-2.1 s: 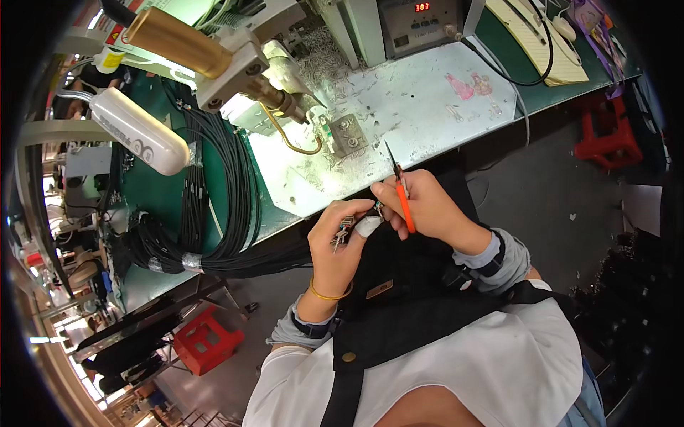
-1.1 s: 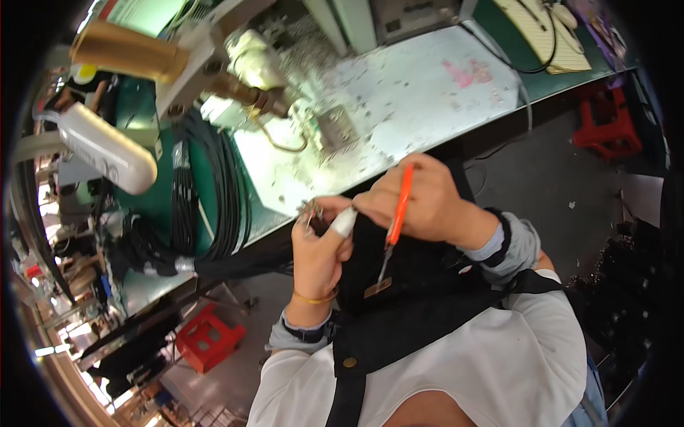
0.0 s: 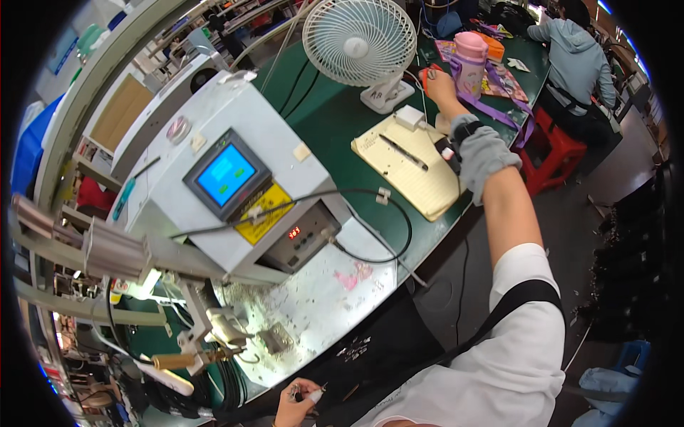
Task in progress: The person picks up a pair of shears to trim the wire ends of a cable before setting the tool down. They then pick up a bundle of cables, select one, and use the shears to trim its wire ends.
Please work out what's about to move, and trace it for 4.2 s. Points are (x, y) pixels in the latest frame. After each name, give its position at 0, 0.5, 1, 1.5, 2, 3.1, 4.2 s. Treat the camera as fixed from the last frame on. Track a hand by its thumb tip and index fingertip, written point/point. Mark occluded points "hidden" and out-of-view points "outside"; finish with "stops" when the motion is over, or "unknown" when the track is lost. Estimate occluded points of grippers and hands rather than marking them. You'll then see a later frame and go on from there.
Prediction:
orange-handled shears: (425, 77) (404, 88) (423, 97) (430, 102) (464, 124) (422, 193) (422, 74)
beige rounded power bank: (441, 123) hidden hidden hidden (452, 125) (407, 193) (400, 199)
left hand: (320, 394)/(315, 390) (321, 385)/(319, 383) (324, 387)/(318, 383) (324, 386)/(318, 382) (326, 384)/(321, 380) (326, 386)/(321, 382) (309, 348)/(308, 345)
right hand: (422, 74)/(425, 76) (397, 79)/(399, 81) (417, 87)/(419, 91) (417, 91)/(422, 101) (454, 123)/(460, 116) (418, 205)/(403, 179) (412, 75)/(414, 76)

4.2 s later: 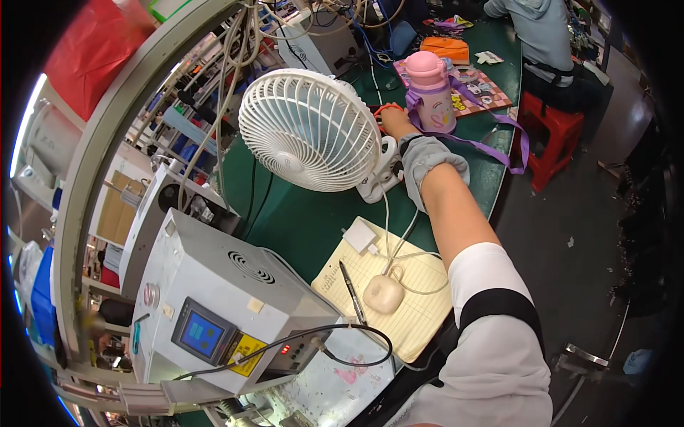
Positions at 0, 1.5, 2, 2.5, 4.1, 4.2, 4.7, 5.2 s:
orange-handled shears: (385, 111) (453, 275) outside outside outside outside (293, 410) (308, 411)
dark red smartphone: hidden (412, 249) (395, 321) stops
left hand: (332, 421)/(331, 418) outside outside outside outside outside (283, 426)/(284, 425) outside
right hand: (375, 117)/(376, 116) (452, 276)/(443, 263) outside outside outside outside (289, 420)/(300, 418) (309, 413)/(317, 410)

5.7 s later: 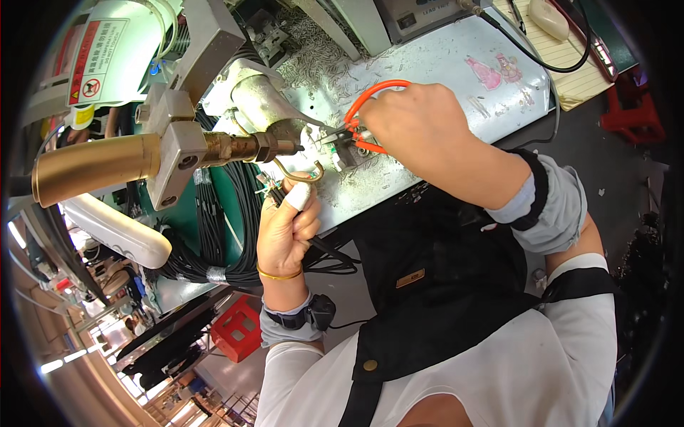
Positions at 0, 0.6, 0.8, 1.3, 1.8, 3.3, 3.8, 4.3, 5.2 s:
orange-handled shears: (358, 128) (388, 134) (382, 148) (359, 141) (407, 132) (345, 125) (345, 128) (347, 126) (388, 217)
bunch of black cables with metal plugs: (276, 193) (276, 193) (279, 192) (276, 193) (282, 183) (290, 171) (291, 172) (292, 175) (339, 247)
left hand: (299, 190)/(300, 184) (300, 188)/(303, 180) (303, 186)/(307, 175) (301, 188)/(305, 177) (304, 178)/(308, 169) (310, 162)/(312, 156) (310, 161)/(313, 155) (309, 161)/(313, 156) (362, 235)/(370, 220)
right hand: (390, 125)/(392, 124) (403, 137)/(420, 126) (385, 162)/(421, 140) (350, 174)/(421, 154) (405, 156)/(455, 162) (333, 141)/(347, 145) (339, 144)/(345, 148) (332, 142)/(349, 150) (363, 227)/(364, 224)

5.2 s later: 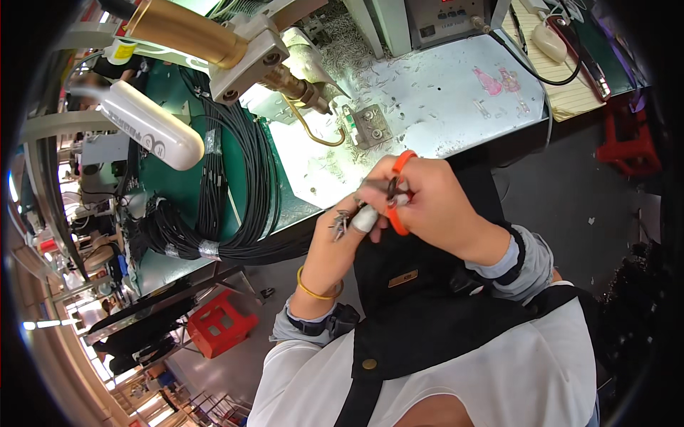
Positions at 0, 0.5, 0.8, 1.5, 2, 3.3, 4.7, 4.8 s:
orange-handled shears: (397, 192) (401, 180) (400, 198) (406, 203) (395, 217) (371, 113) (398, 212) (393, 217)
bunch of black cables with metal plugs: (346, 220) (365, 243) (326, 213) (349, 242) (315, 231) (309, 149) (319, 202) (320, 206)
left hand: (369, 212)/(377, 199) (363, 216)/(370, 208) (357, 208)/(356, 200) (366, 215)/(357, 205) (356, 211)/(348, 205) (332, 139)/(333, 135) (354, 198)/(350, 190) (356, 201)/(351, 192)
right hand: (373, 200)/(374, 197) (373, 193)/(392, 208) (366, 210)/(378, 205) (386, 207)/(383, 196) (382, 231)/(404, 213) (355, 125)/(363, 131) (381, 195)/(376, 182) (386, 196)/(374, 183)

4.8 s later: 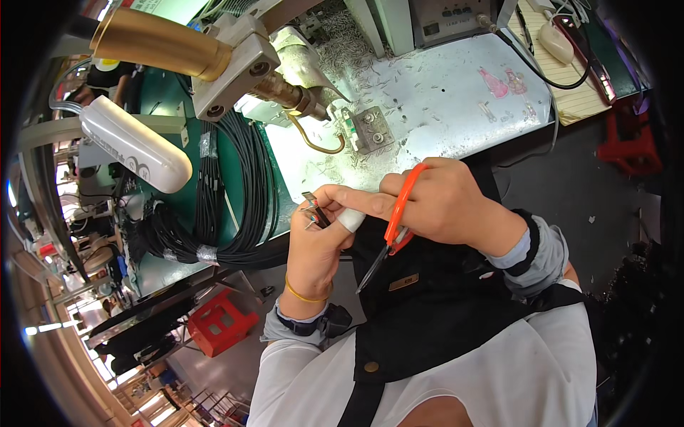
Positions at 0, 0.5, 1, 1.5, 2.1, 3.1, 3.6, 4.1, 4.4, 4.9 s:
orange-handled shears: (394, 226) (406, 200) (385, 214) (377, 113) (369, 116) (398, 178) (394, 203) (391, 211) (394, 206) (373, 112)
bunch of black cables with metal plugs: (318, 215) (323, 223) (317, 220) (311, 145) (307, 153) (327, 226) (335, 226) (315, 224) (317, 198) (316, 148)
left hand: (356, 208)/(350, 199) (358, 207)/(350, 195) (350, 196)/(342, 185) (333, 141)/(333, 134) (329, 143)/(331, 137) (356, 200)/(347, 192) (359, 202)/(349, 190) (351, 202)/(344, 189) (346, 183)/(346, 172) (330, 141)/(330, 139)
right hand: (387, 204)/(375, 191) (380, 205)/(383, 196) (376, 224)/(398, 213) (362, 125)/(374, 138) (353, 129)/(365, 134) (371, 194)/(383, 204) (382, 196)/(376, 182) (379, 227)/(410, 216) (378, 217)/(402, 214) (356, 127)/(365, 135)

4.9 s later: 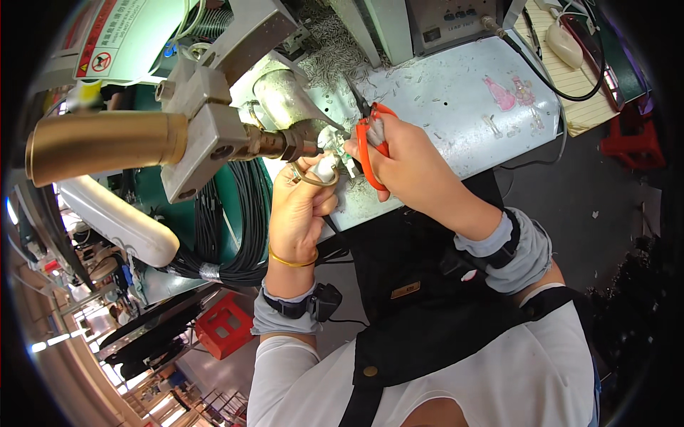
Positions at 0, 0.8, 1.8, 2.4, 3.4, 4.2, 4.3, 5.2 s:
orange-handled shears: (369, 130) (378, 144) (391, 206) (397, 224) (395, 225) (370, 133) (370, 132) (456, 203)
bunch of black cables with metal plugs: (310, 171) (316, 181) (331, 235) (338, 238) (344, 188) (327, 223) (327, 223) (229, 277)
left hand: (325, 162)/(325, 159) (329, 174)/(328, 167) (352, 227)/(341, 220) (355, 231)/(345, 220) (340, 198)/(340, 185) (321, 163)/(327, 169) (321, 164)/(326, 169) (291, 237)/(251, 223)
right hand: (352, 148)/(361, 154) (359, 159)/(368, 159) (362, 219)/(372, 239) (375, 226)/(372, 219) (373, 245)/(403, 250) (353, 150)/(360, 157) (353, 150)/(360, 156) (420, 194)/(424, 208)

